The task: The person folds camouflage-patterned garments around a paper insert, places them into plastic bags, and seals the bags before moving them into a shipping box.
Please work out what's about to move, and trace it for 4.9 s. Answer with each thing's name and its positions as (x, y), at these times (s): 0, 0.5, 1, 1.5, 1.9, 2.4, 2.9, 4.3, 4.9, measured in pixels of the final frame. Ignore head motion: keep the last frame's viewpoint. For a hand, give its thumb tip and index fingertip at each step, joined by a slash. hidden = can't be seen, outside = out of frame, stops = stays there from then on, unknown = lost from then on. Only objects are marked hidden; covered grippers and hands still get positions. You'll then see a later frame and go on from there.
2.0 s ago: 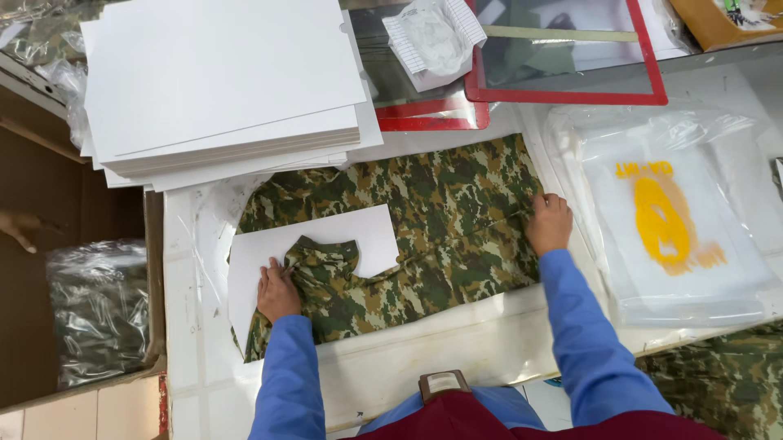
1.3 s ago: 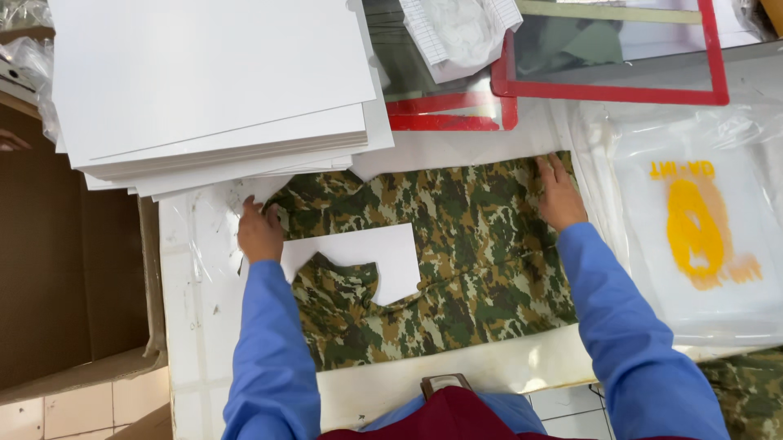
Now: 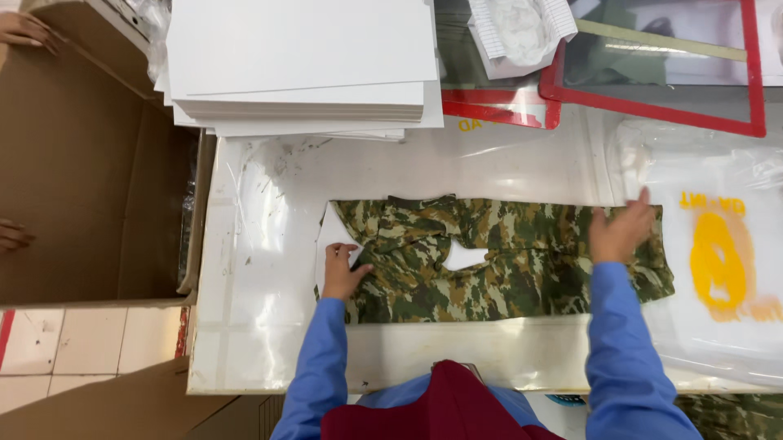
camouflage shirt: (495, 263) (499, 253) (496, 255) (492, 257) (496, 259) (496, 259) (490, 250) (496, 252) (452, 247)
white paper insert: (462, 257) (337, 236) (338, 234) (331, 233) (333, 235) (336, 238) (333, 237) (336, 242) (297, 229)
small clear garment clip: hidden hidden hidden hidden hidden hidden (472, 79) (363, 260) (325, 245)
left hand: (371, 264)/(357, 247) (359, 269)/(348, 269) (361, 265)/(353, 266) (354, 263)/(352, 264) (363, 262)/(353, 263) (363, 261)/(354, 265) (358, 258)/(355, 262) (362, 267)/(359, 268) (319, 258)/(313, 258)
right hand: (600, 209)/(647, 189) (413, 276)/(405, 259) (390, 250)/(384, 248) (365, 272)/(358, 267) (373, 292)/(368, 287) (507, 37)/(528, 25) (468, 66)/(467, 66) (364, 259)/(364, 254) (430, 235)/(430, 206)

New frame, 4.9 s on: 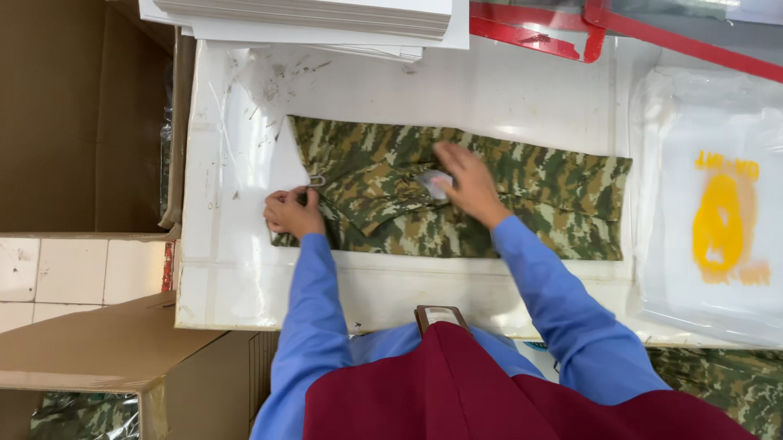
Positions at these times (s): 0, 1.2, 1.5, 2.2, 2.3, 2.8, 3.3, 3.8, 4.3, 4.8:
camouflage shirt: (453, 192) (446, 154) (443, 161) (452, 167) stops
white paper insert: (286, 161) (433, 241) (436, 250) (451, 259) stops
clear plastic bag with yellow emblem: (718, 222) (718, 222) (726, 223) (723, 215) (734, 209) (468, 152) (453, 170) (456, 170) (469, 163) (415, 173)
left hand: (310, 194)/(303, 195) (371, 216)/(364, 202) (379, 206)/(367, 210) (384, 236)/(363, 217) (391, 231)/(370, 211) (416, 234)/(422, 233) (397, 252)/(406, 249) (414, 263)/(412, 277) (411, 248)/(392, 222) (352, 263)/(324, 246)
right hand: (431, 177)/(434, 144) (486, 244)/(489, 223) (654, 256)/(677, 248) (768, 219)/(766, 218) outside (426, 207)/(421, 197) (406, 250)/(403, 249) (436, 227)/(433, 236) (421, 237)/(414, 240) (477, 250)/(497, 238)

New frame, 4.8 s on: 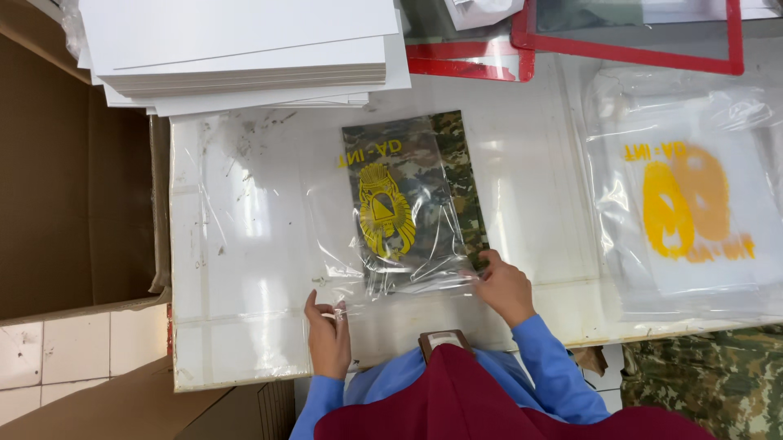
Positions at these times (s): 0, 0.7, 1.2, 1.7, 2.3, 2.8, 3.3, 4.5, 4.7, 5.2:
camouflage shirt: (414, 199) (414, 199) (414, 199) (414, 199) (410, 252) (404, 250) (402, 253) (59, 271) (155, 237) (211, 214)
clear plastic bag with yellow emblem: (387, 210) (402, 124) (394, 127) (371, 132) (352, 140) (377, 133) (397, 225) (33, 293) (145, 266) (223, 233)
left hand: (340, 305)/(313, 291) (341, 168)/(319, 146) (336, 166)/(327, 150) (345, 223)/(324, 189) (415, 166)/(427, 145) (377, 202)/(380, 176) (349, 339)/(357, 308) outside (80, 346)/(81, 325) (287, 309)/(252, 286)
right hand: (462, 273)/(481, 258) (463, 128)/(464, 129) (454, 140)/(457, 143) (457, 154)/(454, 157) (448, 180)/(449, 170) (455, 184)/(452, 184) (491, 296)/(487, 304) (225, 197)/(263, 226) (256, 286)/(264, 288) (421, 359)/(418, 354)

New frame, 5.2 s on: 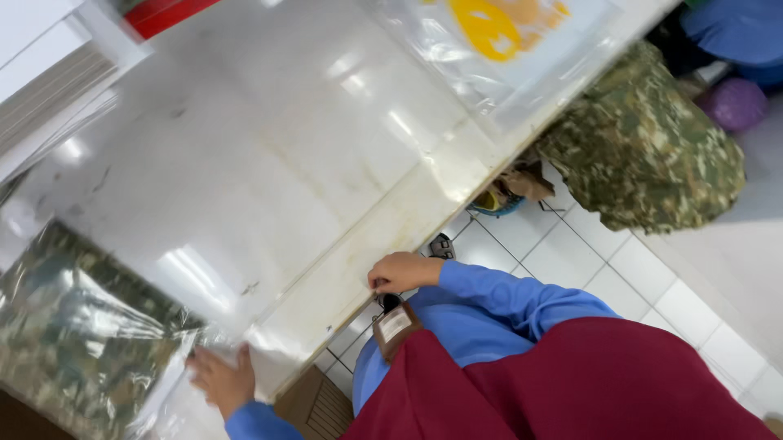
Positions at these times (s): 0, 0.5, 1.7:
camouflage shirt: (648, 147) (648, 147) outside
left hand: (245, 351)/(201, 359) (375, 292)/(341, 273) (578, 207)/(586, 167)
right hand: (377, 294)/(374, 293) (590, 192)/(588, 190) (727, 130)/(713, 120)

